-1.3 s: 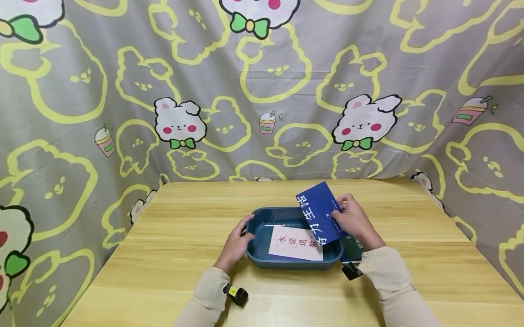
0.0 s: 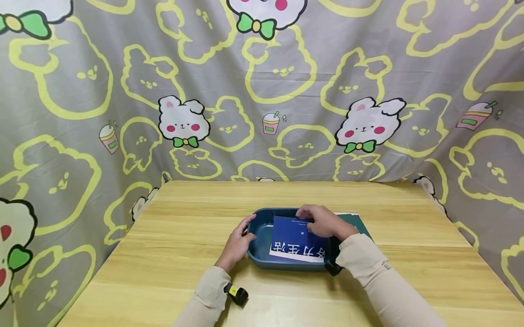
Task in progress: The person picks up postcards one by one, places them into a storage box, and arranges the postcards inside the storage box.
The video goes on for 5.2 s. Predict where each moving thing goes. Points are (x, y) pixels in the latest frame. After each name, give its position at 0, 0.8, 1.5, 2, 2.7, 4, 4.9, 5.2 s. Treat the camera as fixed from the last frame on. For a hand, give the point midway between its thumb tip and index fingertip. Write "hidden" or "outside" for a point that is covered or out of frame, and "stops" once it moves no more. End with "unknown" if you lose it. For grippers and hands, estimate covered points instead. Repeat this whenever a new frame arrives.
green postcard with two lines of text: (356, 225) (356, 225) (356, 238) (362, 234) (366, 220) (364, 210) (351, 209) (343, 210)
right hand: (304, 223) (340, 208) (367, 235) (374, 229) (381, 216) (379, 207) (367, 205) (359, 207)

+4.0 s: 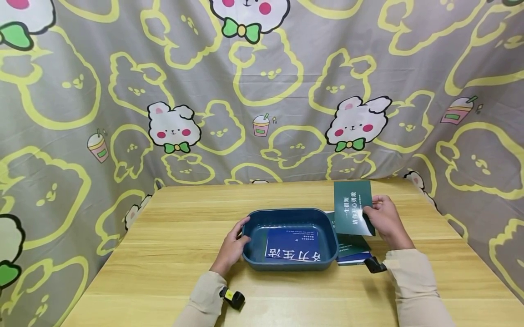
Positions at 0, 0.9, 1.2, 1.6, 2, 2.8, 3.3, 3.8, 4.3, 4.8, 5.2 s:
green postcard with two lines of text: (354, 208) (342, 207) (334, 209) (324, 213) (315, 214) (301, 230) (295, 238) (291, 247) stops
right hand: (370, 204) (357, 202) (350, 205) (339, 207) (329, 207) (308, 218) (298, 227) (296, 223) (322, 206) (356, 222) (358, 235)

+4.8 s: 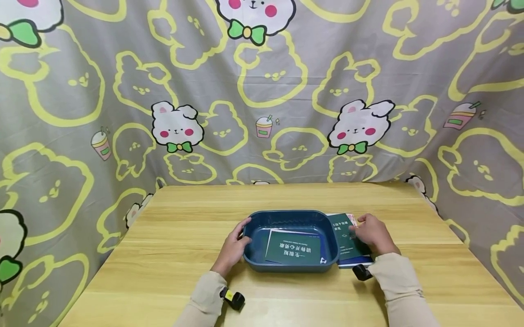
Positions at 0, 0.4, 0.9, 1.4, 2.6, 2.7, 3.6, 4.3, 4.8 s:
green postcard with three lines of text and doodles: (349, 237) (351, 235) (352, 223) (354, 212) (348, 203) (346, 204) (309, 227) (298, 243) (294, 247)
right hand: (357, 225) (360, 238) (369, 222) (370, 212) (366, 201) (363, 201) (322, 218) (303, 230) (322, 214)

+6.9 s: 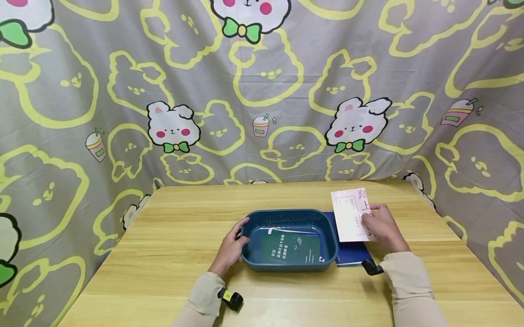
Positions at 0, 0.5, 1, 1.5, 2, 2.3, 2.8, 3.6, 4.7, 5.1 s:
pink postcard with red framed text: (352, 215) (353, 211) (348, 207) (330, 207) (313, 215) (305, 220) (298, 236) (291, 244) stops
blue postcard with small white text: (351, 250) (351, 250) (351, 250) (351, 250) (351, 250) (351, 250) (351, 250) (351, 250) (348, 236) (355, 235)
right hand: (369, 213) (369, 209) (364, 204) (344, 201) (325, 205) (316, 210) (305, 223) (311, 213) (356, 237) (367, 228)

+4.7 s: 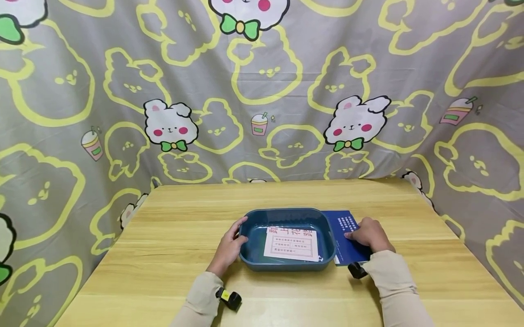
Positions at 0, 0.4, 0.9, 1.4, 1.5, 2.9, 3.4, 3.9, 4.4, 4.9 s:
blue postcard with small white text: (347, 236) (353, 235) (354, 222) (356, 215) (356, 215) (329, 210) (315, 218) (302, 227) (295, 240) (292, 246)
right hand: (355, 236) (366, 227) (370, 215) (373, 209) (373, 208) (342, 198) (324, 203) (308, 214) (296, 226) (304, 217)

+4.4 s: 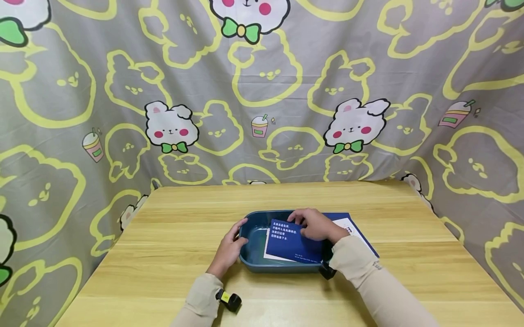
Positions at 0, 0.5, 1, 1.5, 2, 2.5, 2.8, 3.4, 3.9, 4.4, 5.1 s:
blue postcard with small white text: (295, 242) (291, 252) stops
white postcard with blue border and four characters: (353, 232) (353, 232) (353, 232) (350, 240) (351, 229) (353, 221) (353, 217) (353, 210) (328, 215) (303, 224) (290, 243)
right hand: (296, 228) (304, 219) (351, 220) (357, 242) (364, 224) (369, 216) (369, 212) (368, 203) (346, 205) (320, 213) (299, 228)

